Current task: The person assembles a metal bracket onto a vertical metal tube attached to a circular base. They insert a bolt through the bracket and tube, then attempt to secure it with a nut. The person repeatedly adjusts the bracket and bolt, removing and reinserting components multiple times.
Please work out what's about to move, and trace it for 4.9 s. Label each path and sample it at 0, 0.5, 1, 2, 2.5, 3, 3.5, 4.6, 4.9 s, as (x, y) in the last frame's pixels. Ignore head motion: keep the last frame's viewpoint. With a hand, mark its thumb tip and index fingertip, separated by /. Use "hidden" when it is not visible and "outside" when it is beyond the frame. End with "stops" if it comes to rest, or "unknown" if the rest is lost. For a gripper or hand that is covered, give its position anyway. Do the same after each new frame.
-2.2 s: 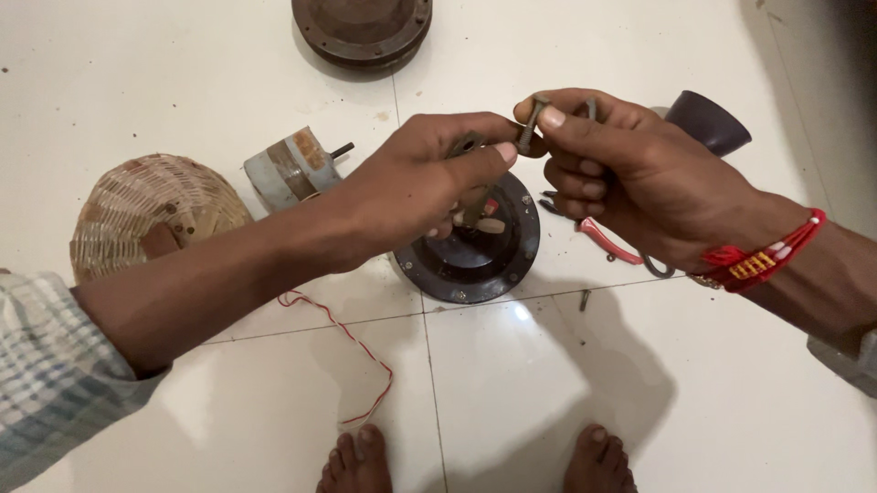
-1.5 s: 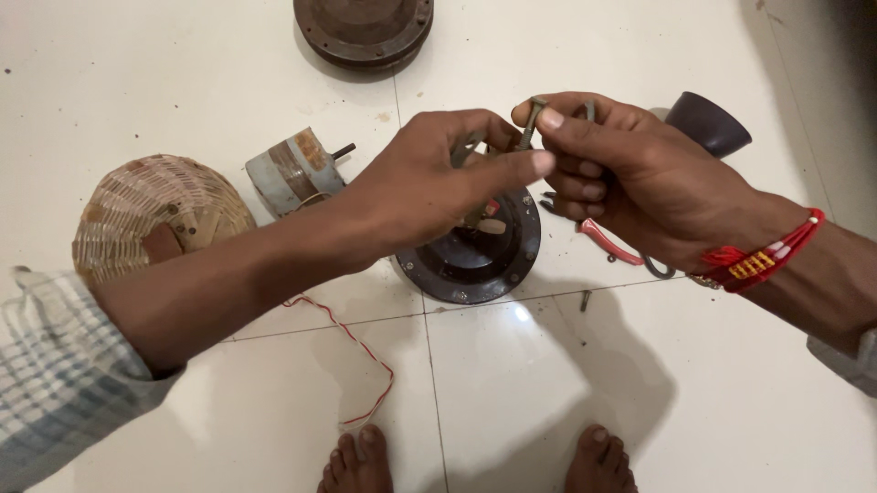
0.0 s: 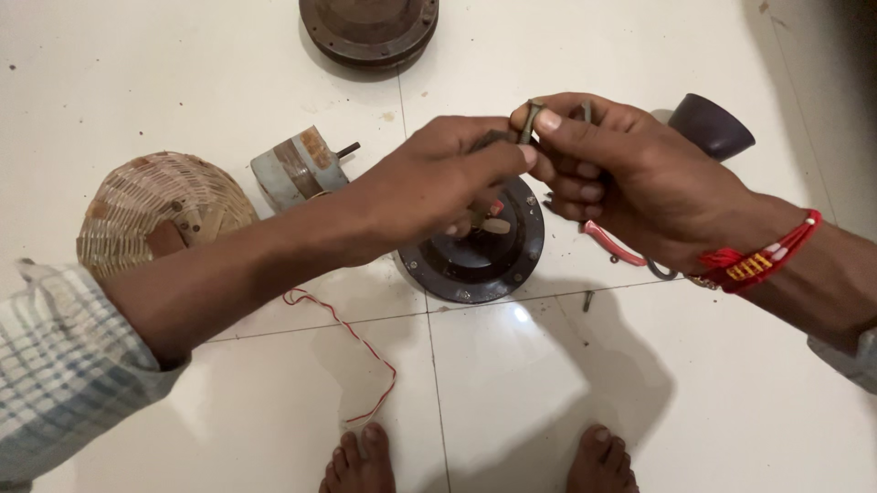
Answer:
metal bolt: (530, 122) (537, 119) (525, 141) (535, 114) (519, 138) (499, 114) (510, 118) (495, 117) (504, 119)
dull olive metal bracket plate: (486, 140) (468, 139) (456, 155) (513, 141) (504, 124) (484, 92) (501, 123) (488, 113) (494, 119)
grey metal bracket plate: (586, 112) (594, 104) (581, 124) (604, 89) (584, 84) (524, 155) (535, 162) (536, 134) (543, 134)
left hand: (529, 149)/(537, 180) (527, 149)/(538, 163) (509, 159)/(506, 164) (536, 157)/(521, 54) (504, 124)/(521, 86) (495, 100)/(515, 65) (517, 134)/(536, 117) (497, 124)/(515, 108) (508, 132)/(528, 99)
right hand: (547, 117)/(523, 138) (554, 109)/(531, 133) (543, 133)/(526, 149) (554, 104)/(534, 116) (566, 105)/(546, 107) (535, 155)/(520, 165) (542, 138)/(512, 132) (543, 156)/(511, 136) (554, 126)/(522, 131)

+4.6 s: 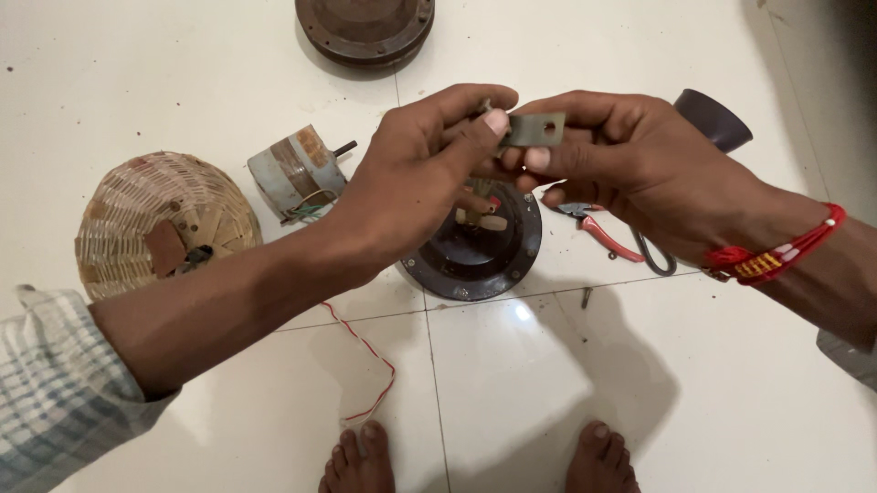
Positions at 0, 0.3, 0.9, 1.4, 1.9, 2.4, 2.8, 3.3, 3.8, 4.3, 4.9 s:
metal bolt: (493, 114) (502, 116) (507, 128) (513, 128) (519, 129) (507, 150) (516, 171) hidden hidden hidden (463, 138)
dull olive metal bracket plate: (486, 110) (493, 116) (494, 129) (497, 139) (500, 149) (490, 177) (516, 182) (505, 137) (513, 139) (512, 150) (452, 122)
grey metal bracket plate: (534, 130) (542, 131) (522, 154) (521, 151) (516, 147) (519, 150) (543, 187) (502, 181) (514, 183) (542, 148) (558, 137)
left hand: (495, 121)/(514, 104) (506, 129)/(526, 95) (507, 144)/(524, 89) (515, 148)/(520, 91) (506, 130)/(510, 93) (471, 161)/(511, 127) (499, 195)/(514, 170) (485, 166)/(499, 164) (490, 166)/(506, 154) (488, 170)/(503, 159) (433, 137)/(444, 149)
right hand: (542, 153)/(510, 132) (552, 122)/(521, 128) (542, 137)/(527, 134) (539, 145)/(532, 139) (543, 131)/(532, 130) (543, 143)/(526, 158) (541, 160)/(523, 175) (521, 183)/(499, 164) (526, 175)/(517, 181) (538, 161)/(532, 154) (566, 137)/(538, 130)

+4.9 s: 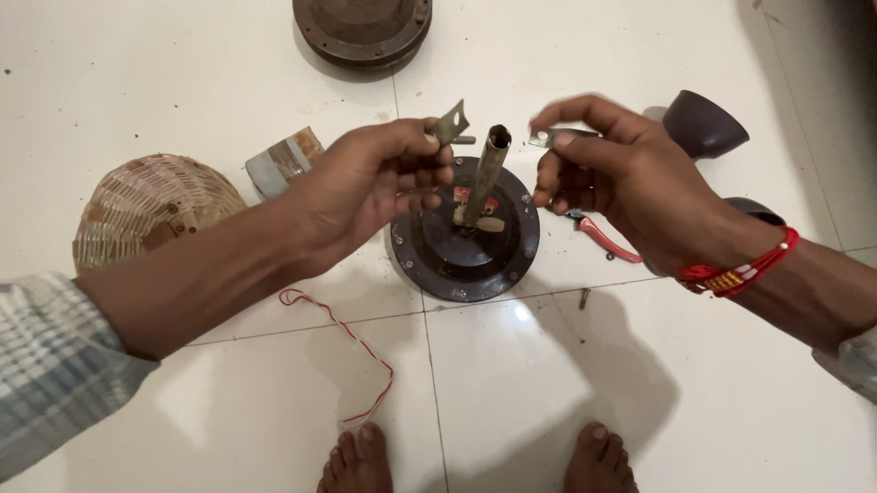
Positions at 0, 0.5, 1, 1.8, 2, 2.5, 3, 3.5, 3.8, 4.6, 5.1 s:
metal bolt: (460, 140) (472, 146) (480, 151) hidden hidden hidden hidden hidden hidden (499, 157) (500, 153)
dull olive metal bracket plate: (449, 123) (465, 129) (475, 154) (479, 151) (493, 159) (493, 156) (498, 148) (487, 156) (479, 152) (487, 149) (488, 143)
grey metal bracket plate: (555, 138) (535, 105) (527, 108) (524, 114) (528, 107) (524, 110) (524, 118) hidden hidden (538, 96) (522, 124)
left hand: (430, 139)/(442, 151) (443, 143)/(451, 157) (452, 150)/(477, 147) (462, 142)/(490, 151) (469, 153)/(486, 150) (484, 161)/(490, 132) (483, 163)/(521, 102) (480, 186)/(479, 133) (481, 184)/(475, 139) (483, 170)/(485, 137) (489, 169)/(487, 145)
right hand: (563, 138)/(535, 131) (515, 175)/(502, 137) (504, 174)/(495, 142) (505, 177)/(493, 144) (511, 168)/(500, 140) (515, 160)/(510, 145) (525, 140)/(531, 155) (511, 143)/(507, 162) (500, 146)/(499, 162) (547, 93)/(524, 107) (535, 140)/(540, 135)

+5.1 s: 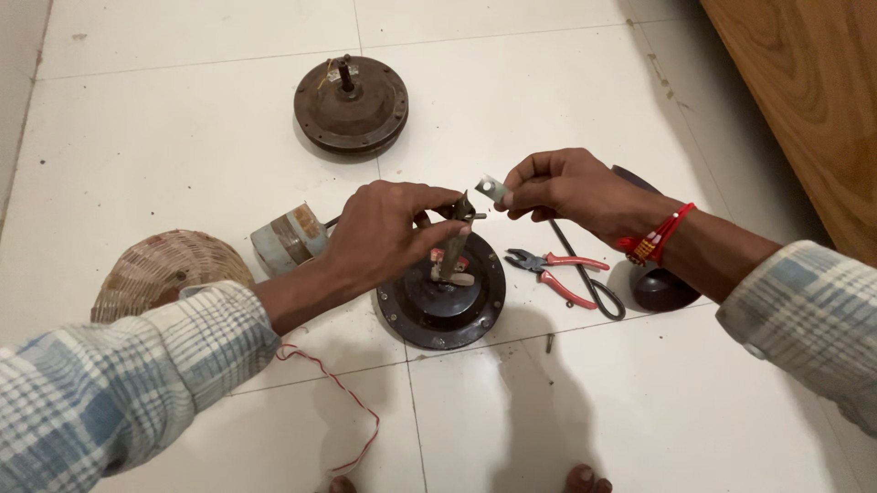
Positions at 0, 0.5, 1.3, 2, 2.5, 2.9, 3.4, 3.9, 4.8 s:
grey metal bracket plate: (493, 190) (503, 195) (499, 208) (487, 201) (475, 199) (479, 209) (484, 219) (481, 196) (486, 205)
left hand: (465, 230)/(463, 209) (467, 229)/(465, 208) (468, 229)/(466, 208) (469, 224)/(470, 205) (462, 223)/(467, 208) (467, 220)/(467, 210) (466, 226)/(463, 196) (454, 226)/(474, 191) (463, 235)/(483, 210)
right hand: (505, 203)/(510, 199) (509, 193)/(506, 190) (507, 202)/(512, 211) (489, 194)/(487, 195) (486, 209)/(483, 202) (487, 206)/(485, 201) (492, 227)/(482, 210) (487, 217)/(484, 205) (490, 227)/(492, 223)

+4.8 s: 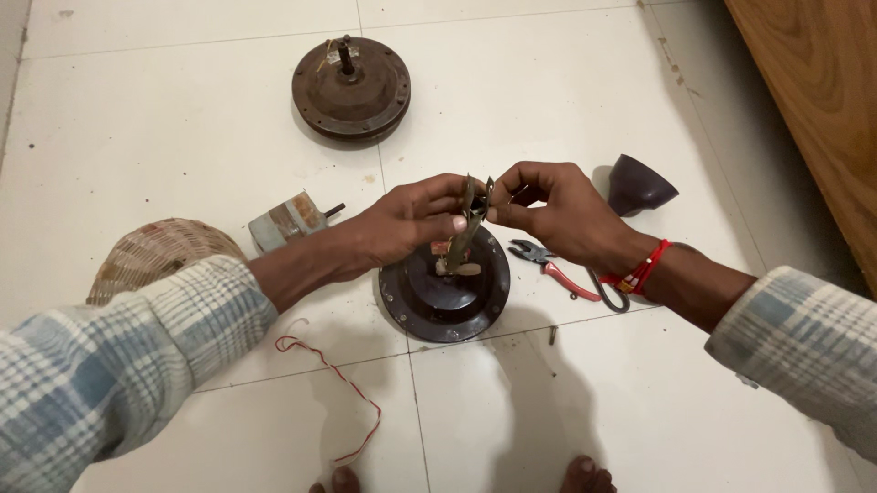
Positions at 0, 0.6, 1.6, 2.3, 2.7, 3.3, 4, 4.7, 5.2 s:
dull olive metal bracket plate: (469, 193) (466, 208) (468, 223) (467, 243) (466, 245) (462, 245) (468, 247) stops
grey metal bracket plate: (488, 193) (494, 209) (484, 215) (488, 246) (489, 249) (485, 242) (490, 247) stops
small metal nut: (573, 296) (573, 296) (573, 296) (540, 275) (526, 267) (495, 249) stops
left hand: (465, 224)/(485, 198) (465, 237)/(485, 210) (472, 249)/(492, 226) (464, 273)/(490, 260) (464, 278)/(495, 262) (465, 272)/(486, 246) stops
right hand: (492, 216)/(494, 211) (497, 227)/(499, 219) (528, 210)/(529, 227) (588, 311)/(570, 297) (531, 277)/(525, 273) (501, 256)/(493, 255) (504, 257)/(499, 258) (506, 255)/(503, 263) (498, 239)/(498, 271)

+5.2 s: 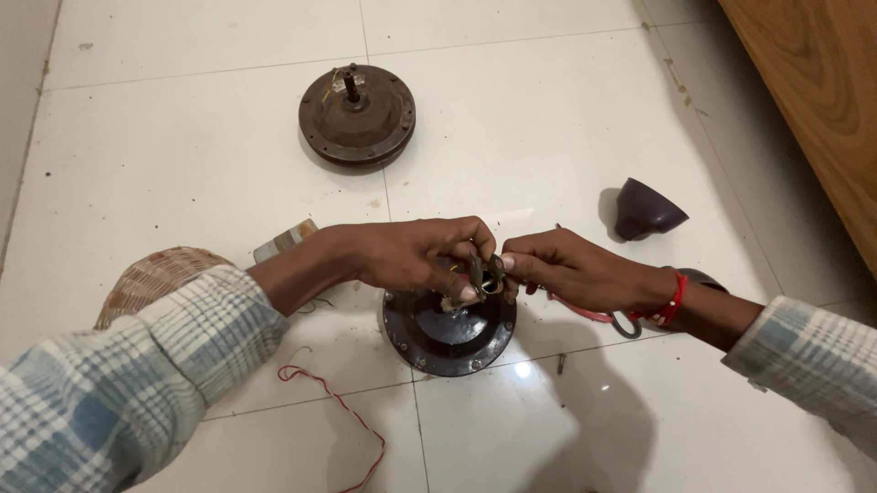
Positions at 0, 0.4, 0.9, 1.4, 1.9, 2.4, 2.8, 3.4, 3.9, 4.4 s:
small metal nut: (504, 270) (511, 273) (591, 342) (648, 392) (608, 359) (555, 316) (501, 272) (506, 272) stops
left hand: (471, 299)/(490, 269) (475, 296)/(490, 270) (471, 299)/(494, 273) (474, 308)/(497, 285) (483, 305)/(506, 282) (475, 303)/(499, 279) (467, 302)/(488, 269) (470, 301)/(497, 271) stops
right hand: (505, 260)/(505, 292) (520, 268)/(517, 276) (512, 266)/(521, 275) (586, 321)/(589, 321) (653, 395)/(659, 386) (629, 372)/(625, 367) (510, 275)/(503, 272) (512, 280)/(511, 271) (516, 280)/(506, 266) (517, 287)/(507, 273)

